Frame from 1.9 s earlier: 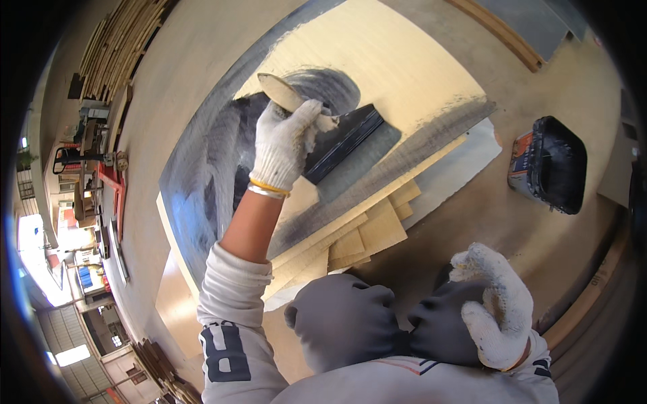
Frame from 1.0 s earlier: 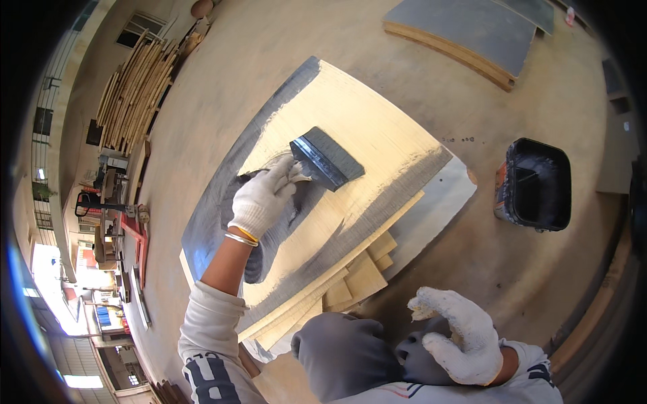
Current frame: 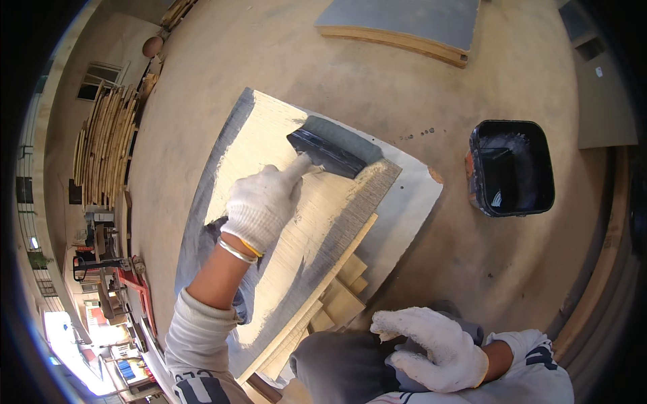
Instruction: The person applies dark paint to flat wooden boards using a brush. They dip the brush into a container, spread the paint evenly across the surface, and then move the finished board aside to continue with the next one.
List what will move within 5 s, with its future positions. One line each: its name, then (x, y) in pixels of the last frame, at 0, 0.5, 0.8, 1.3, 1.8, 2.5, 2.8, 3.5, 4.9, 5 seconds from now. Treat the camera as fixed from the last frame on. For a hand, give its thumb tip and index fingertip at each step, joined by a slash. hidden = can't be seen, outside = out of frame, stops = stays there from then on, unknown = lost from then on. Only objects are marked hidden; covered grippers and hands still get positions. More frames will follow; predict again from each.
wide paint brush with wooden handle: (322, 159) (325, 168) (314, 167) (277, 126) (261, 119) (272, 122) (275, 129) (241, 123) (255, 151) (247, 149)
left hand: (300, 189)/(310, 168) (295, 189)/(303, 171) (287, 192)/(294, 174) (254, 142)/(260, 130) (232, 129)/(241, 118) (243, 130)/(247, 120) (240, 140)/(250, 127) (222, 135)/(227, 123) (229, 152)/(231, 145) (227, 155)/(230, 149)
right hand: (399, 361)/(381, 322) (398, 360)/(380, 322) (402, 343)/(386, 306) (405, 187)/(413, 161) stops

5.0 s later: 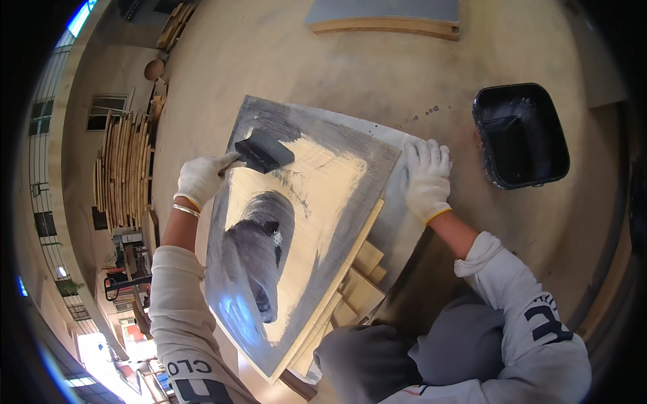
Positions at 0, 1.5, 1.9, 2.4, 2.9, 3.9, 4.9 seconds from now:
wide paint brush with wooden handle: (252, 156) (300, 197) (302, 235) (303, 235) (245, 249) (250, 278) (278, 315)
left hand: (232, 164)/(236, 157) (281, 217)/(279, 207) (316, 269)/(296, 244) (371, 309)/(350, 272) (351, 361)/(323, 343) (348, 358)/(337, 342) (365, 367)/(354, 348)
right hand: (408, 171)/(412, 143) (406, 171)/(410, 141) (412, 221)/(392, 206) (341, 255)/(326, 224) (253, 248)/(253, 239) (257, 277)/(260, 268) (291, 321)/(281, 306)

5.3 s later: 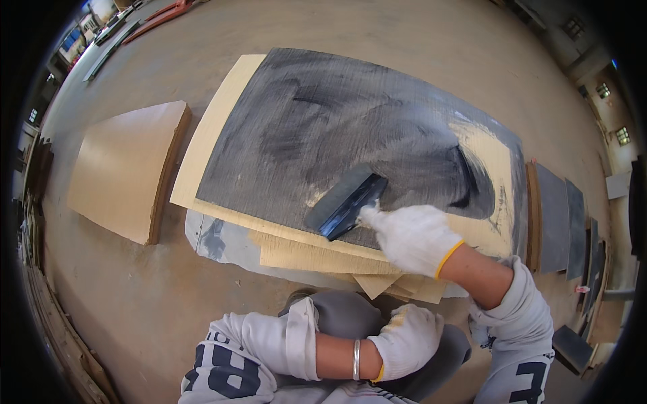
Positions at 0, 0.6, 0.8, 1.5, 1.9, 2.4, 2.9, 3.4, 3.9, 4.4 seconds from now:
wide paint brush with wooden handle: (357, 209) (360, 210) (350, 192) (313, 168) (266, 160) (267, 177) (266, 182) (463, 204) (475, 174) (465, 212)
left hand: (417, 337)/(426, 317) (419, 335)/(427, 317) (418, 333)/(425, 318) (420, 333)/(425, 317) (416, 334)/(416, 326) (420, 333)/(419, 325) (419, 333)/(418, 323) (413, 341)/(421, 322) (405, 344)/(421, 326) (403, 345)/(417, 325)
right hand: (391, 234)/(381, 216) (393, 228)/(386, 219) (384, 220)/(379, 211) (338, 185)/(332, 179) (295, 168)/(287, 165) (294, 191)/(286, 185) (293, 192)/(285, 188) (479, 229)/(473, 210) (487, 194)/(483, 187) (478, 238)/(477, 229)

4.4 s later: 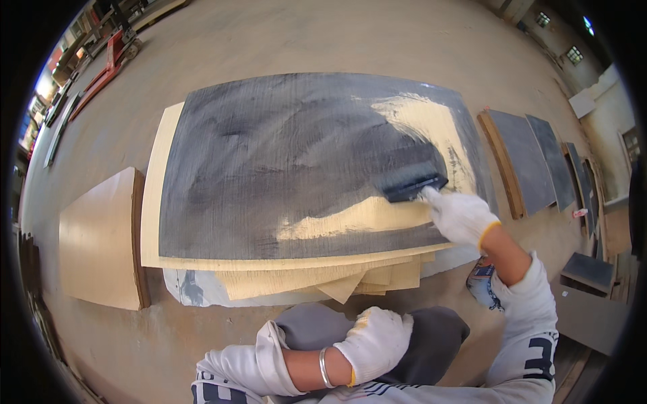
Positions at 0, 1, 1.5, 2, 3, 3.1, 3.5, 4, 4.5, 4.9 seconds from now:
wide paint brush with wooden handle: (418, 189) (340, 227) (325, 248) (309, 241) (380, 215) (372, 251) (409, 218) (413, 208) (423, 228) (474, 243)
left hand: (390, 340)/(401, 316) (395, 346)/(392, 337) (396, 351)/(395, 337) (398, 355)/(397, 340) (390, 354)/(393, 338) (391, 352)/(394, 335) (389, 351)/(396, 332) (385, 347)/(395, 326) (387, 343)/(397, 325) (387, 341)/(397, 323)
right hand: (439, 211)/(436, 201) (371, 268)/(342, 242) (328, 303)/(322, 287) (319, 300)/(309, 283) (372, 260)/(376, 254) (381, 282)/(383, 277) (414, 251)/(419, 247) (411, 239)/(415, 234) (416, 271)/(424, 257) (489, 275)/(475, 262)

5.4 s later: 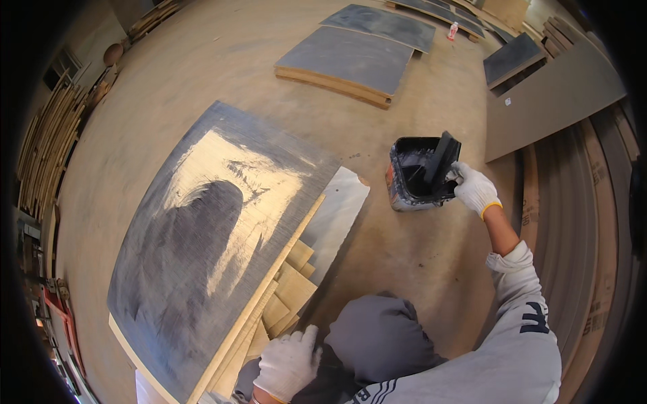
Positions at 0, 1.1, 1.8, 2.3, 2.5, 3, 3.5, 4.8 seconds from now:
wide paint brush with wooden handle: (444, 165) (430, 172) (442, 166) (442, 146) (317, 164) (274, 179) (229, 166) (241, 269)
left hand: (319, 351)/(312, 330) (320, 346)/(312, 329) (325, 349)/(315, 336) (330, 351)/(319, 337) (329, 350)/(319, 334) (326, 354)/(321, 342) (323, 353)/(318, 340) (332, 351)/(327, 335)
right hand: (459, 185)/(456, 166) (444, 180)/(440, 176) (467, 181)/(459, 174) (463, 175)/(448, 170) (358, 191)/(348, 167) (296, 184)/(289, 172) (239, 166)/(242, 159) (279, 279)/(254, 266)

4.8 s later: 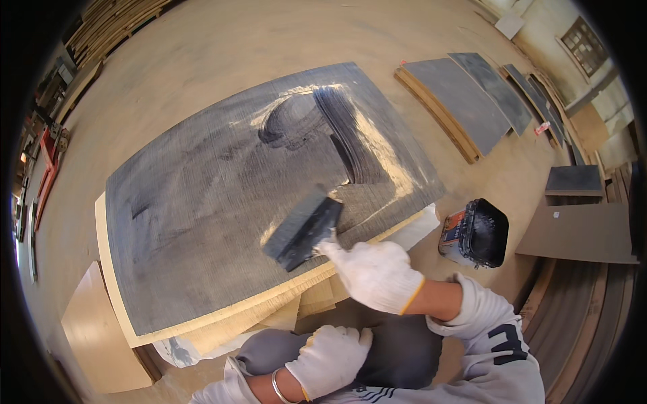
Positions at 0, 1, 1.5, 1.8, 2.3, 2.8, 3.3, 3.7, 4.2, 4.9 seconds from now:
wide paint brush with wooden handle: (313, 236) (329, 208) (342, 251) (397, 224) (423, 193) (410, 174) (370, 180) (377, 184) (417, 201) (368, 121)
left hand: (359, 354)/(362, 336) (350, 352)/(354, 333) (352, 354)/(356, 334) (355, 356)/(354, 338) (354, 354)/(354, 335) (353, 351)/(355, 331) (348, 354)/(351, 332) (347, 354)/(351, 332) stops
right hand: (350, 265)/(330, 240) (361, 242)/(345, 214) (379, 277)/(363, 253) (419, 252)/(411, 232) (439, 217)/(435, 200) (418, 198)/(418, 186) (381, 206)/(379, 188) (388, 213)/(387, 203) (436, 221)/(427, 205) (381, 133)/(377, 131)

